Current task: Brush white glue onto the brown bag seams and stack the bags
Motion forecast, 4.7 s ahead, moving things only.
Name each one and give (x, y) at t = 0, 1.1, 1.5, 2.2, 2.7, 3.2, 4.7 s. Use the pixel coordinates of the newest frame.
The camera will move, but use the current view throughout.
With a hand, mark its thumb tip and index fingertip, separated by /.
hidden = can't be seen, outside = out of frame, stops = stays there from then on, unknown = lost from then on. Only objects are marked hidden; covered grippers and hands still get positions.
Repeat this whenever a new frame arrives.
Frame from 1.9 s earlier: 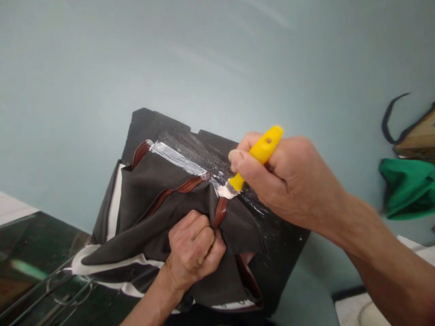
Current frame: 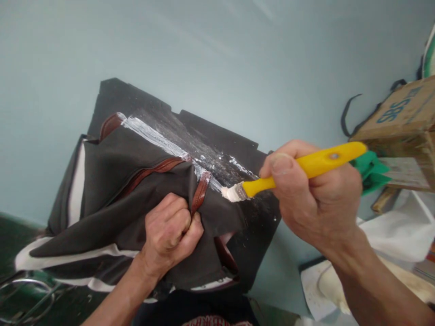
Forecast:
yellow-handled glue brush: (289, 174) (285, 248) (294, 239) (299, 256) (296, 246) (327, 208) (294, 190)
brown bag with leather straps and white lining: (133, 213) (138, 207) (142, 205) (143, 201) (148, 201) (155, 204) (165, 204)
left hand: (195, 210)/(182, 240) (197, 209)/(209, 206) (200, 211)/(208, 215) (201, 212)/(212, 212) (198, 211)/(208, 212) stops
right hand: (261, 156)/(262, 187) (263, 236)/(259, 241) (276, 232)/(269, 239) (286, 245)/(283, 255) (282, 232)/(272, 240) (341, 193)/(307, 204) (289, 174)/(279, 194)

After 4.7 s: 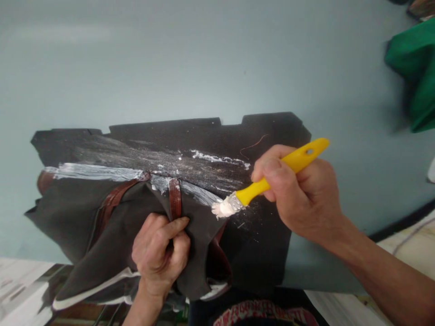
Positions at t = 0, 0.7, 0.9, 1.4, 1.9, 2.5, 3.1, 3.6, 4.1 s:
yellow-handled glue brush: (271, 178) (213, 142) (224, 141) (193, 128) (171, 149) (152, 142) (110, 136) outside hidden
brown bag with leather straps and white lining: (133, 237) (138, 240) (139, 241) (139, 245) (139, 247) (138, 245) (139, 246) (141, 246) (132, 263)
left hand: (177, 225)/(189, 224) (175, 225)/(188, 224) (176, 226)/(188, 224) (176, 227)/(188, 226) (178, 228)/(187, 227) (175, 229)/(186, 227) (178, 232)/(186, 231) (177, 233)/(186, 231) (168, 238)/(181, 240)
right hand: (253, 157)/(252, 189) (185, 130)/(196, 153) (205, 114)/(211, 153) (164, 93)/(176, 141) (152, 111)/(165, 151) (130, 122)/(138, 149) (76, 120)/(106, 146) outside/(1, 158) unknown

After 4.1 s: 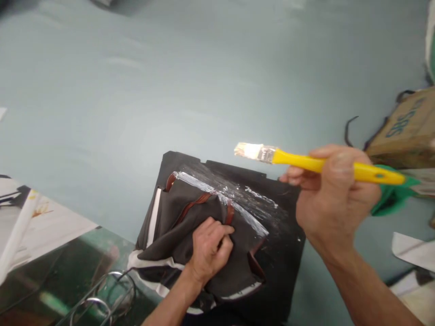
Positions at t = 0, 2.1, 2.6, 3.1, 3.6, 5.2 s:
brown bag with leather straps and white lining: (196, 243) (56, 207) (114, 197) (139, 176) (123, 148) (108, 2)

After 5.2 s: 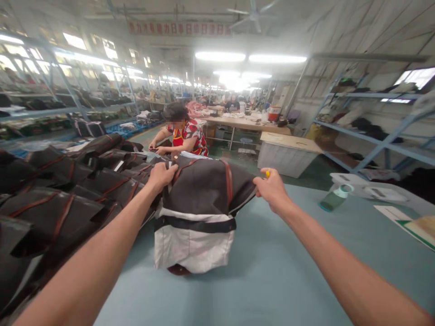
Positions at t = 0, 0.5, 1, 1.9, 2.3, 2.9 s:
yellow-handled glue brush: (267, 173) (257, 180) (263, 187) (275, 192) outside outside
brown bag with leather straps and white lining: (203, 210) (210, 220) (207, 214) (209, 206) (213, 198) (213, 198)
left hand: (180, 163)/(175, 167) (192, 179)/(187, 179) (193, 173)/(189, 173) (212, 244)/(208, 226) outside unknown
right hand: (254, 181)/(259, 171) (247, 185)/(248, 179) (246, 184)/(253, 184) (252, 193)/(260, 191) outside unknown

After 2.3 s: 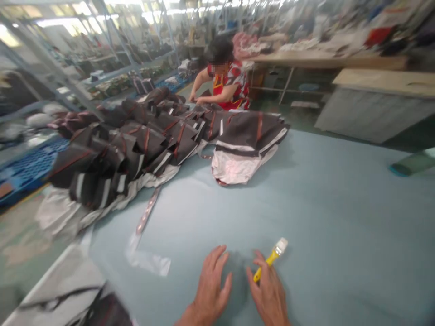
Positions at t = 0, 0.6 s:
yellow-handled glue brush: (270, 260) (236, 315)
left hand: (226, 275)/(230, 254) outside
right hand: (251, 268)/(253, 264) outside

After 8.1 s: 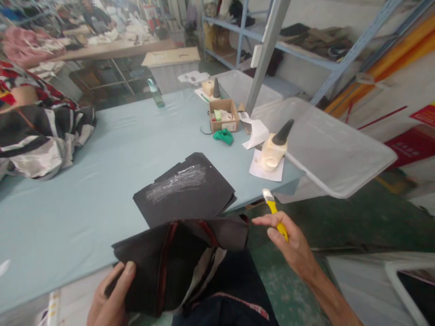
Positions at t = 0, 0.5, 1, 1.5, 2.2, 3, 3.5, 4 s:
yellow-handled glue brush: (276, 216) (233, 177) (224, 175) (216, 172) (217, 181) (215, 181) (218, 176) hidden
brown bag with leather straps and white lining: hidden (184, 243) (192, 237) (188, 210) (188, 213) (190, 211) stops
right hand: (264, 229)/(269, 228) (226, 193)/(229, 185) (219, 186)/(227, 185) (209, 178)/(216, 181) (209, 192)/(213, 195) (209, 191)/(212, 193) (209, 189)/(214, 188) unknown

